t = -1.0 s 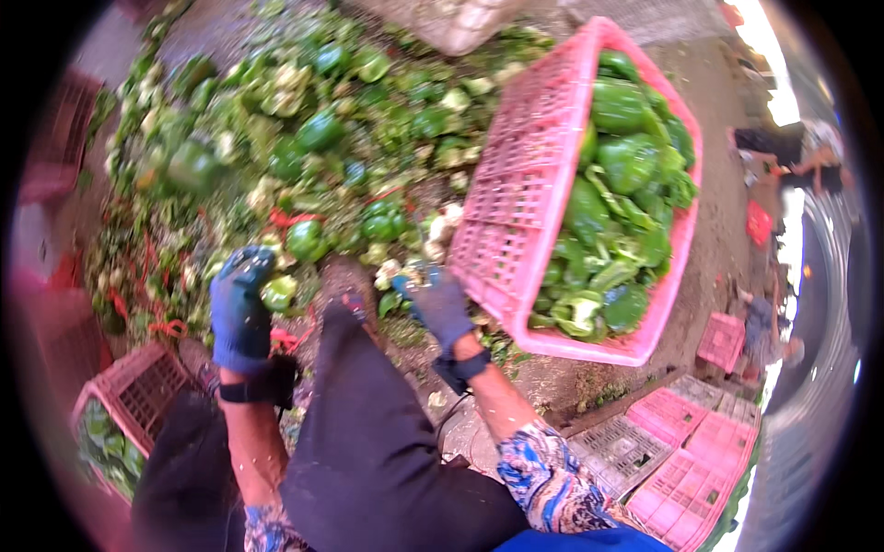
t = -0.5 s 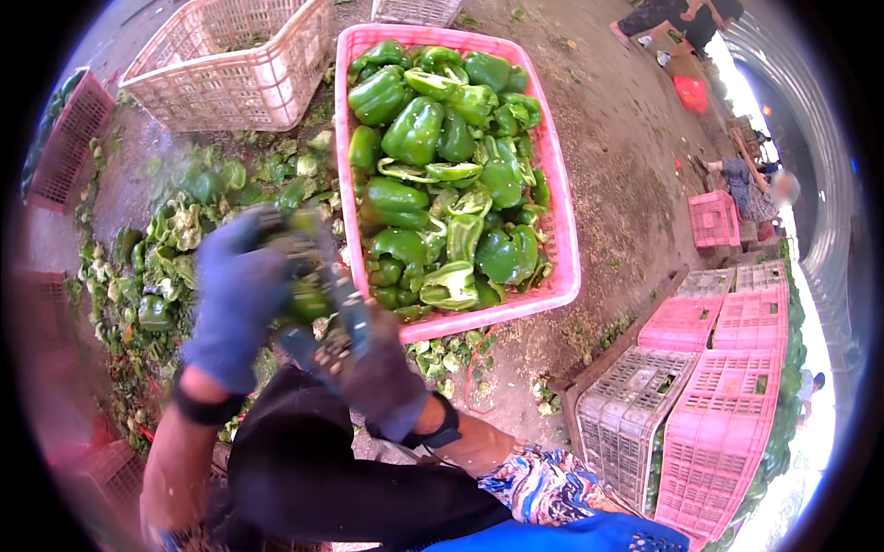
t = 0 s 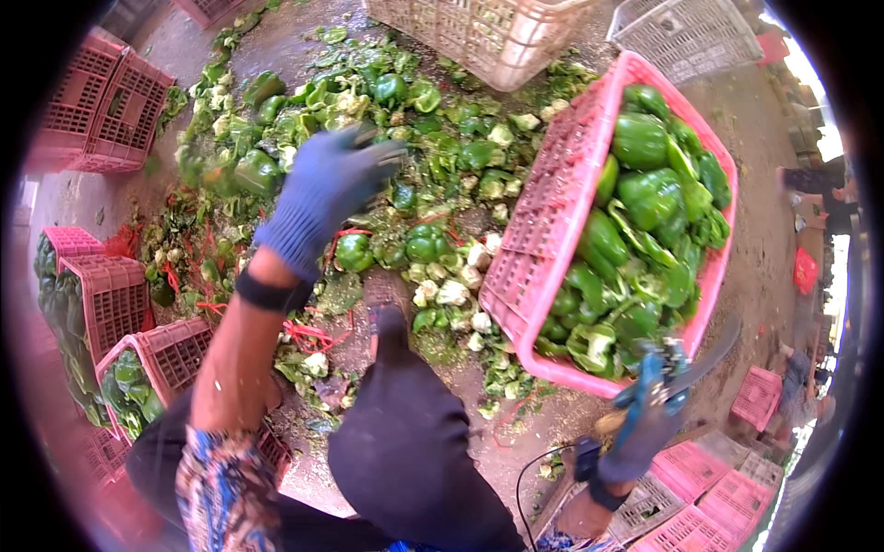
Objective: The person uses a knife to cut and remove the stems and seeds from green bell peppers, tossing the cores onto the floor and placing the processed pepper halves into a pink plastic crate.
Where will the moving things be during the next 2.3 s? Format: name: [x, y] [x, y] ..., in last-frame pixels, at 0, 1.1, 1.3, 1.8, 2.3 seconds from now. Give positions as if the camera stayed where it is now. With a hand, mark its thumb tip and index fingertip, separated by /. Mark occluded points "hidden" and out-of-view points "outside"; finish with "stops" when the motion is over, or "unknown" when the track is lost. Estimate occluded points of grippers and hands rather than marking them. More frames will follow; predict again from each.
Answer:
curved knife with wooden handle: [689, 375] [391, 210] [388, 219] [412, 219] [442, 267]
whole green bell pepper: [427, 244] [352, 237] [358, 245] [363, 239] [388, 215]
left hand: [393, 179]/[382, 188] [350, 254]/[322, 176] [353, 260]/[311, 189] [342, 291]/[320, 207] [378, 263]/[350, 155]
right hand: [624, 350]/[636, 330] [358, 225]/[360, 212] [363, 230]/[357, 221] [373, 232]/[375, 244] [399, 302]/[418, 264]

